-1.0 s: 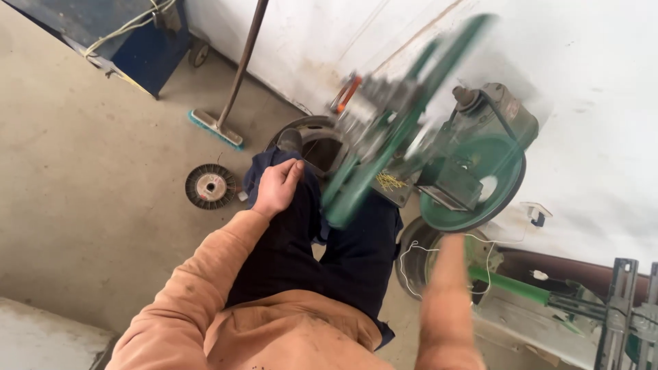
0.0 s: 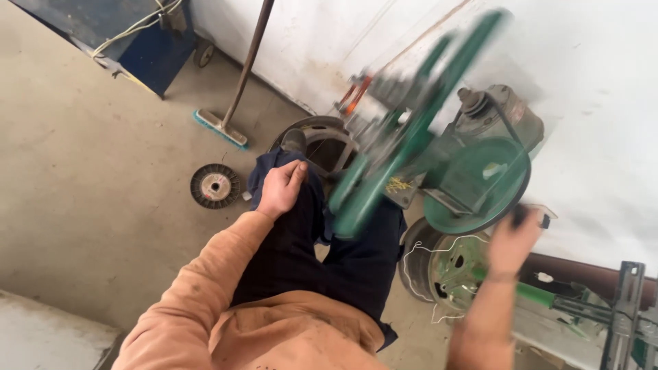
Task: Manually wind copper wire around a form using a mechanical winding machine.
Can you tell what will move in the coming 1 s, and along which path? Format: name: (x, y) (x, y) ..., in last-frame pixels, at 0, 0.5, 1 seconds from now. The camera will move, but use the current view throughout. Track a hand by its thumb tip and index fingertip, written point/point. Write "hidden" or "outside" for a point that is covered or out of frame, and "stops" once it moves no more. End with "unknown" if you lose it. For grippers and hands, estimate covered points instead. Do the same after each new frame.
right hand: (496, 204)/(505, 195) (500, 184)/(508, 176) (484, 193)/(481, 181)

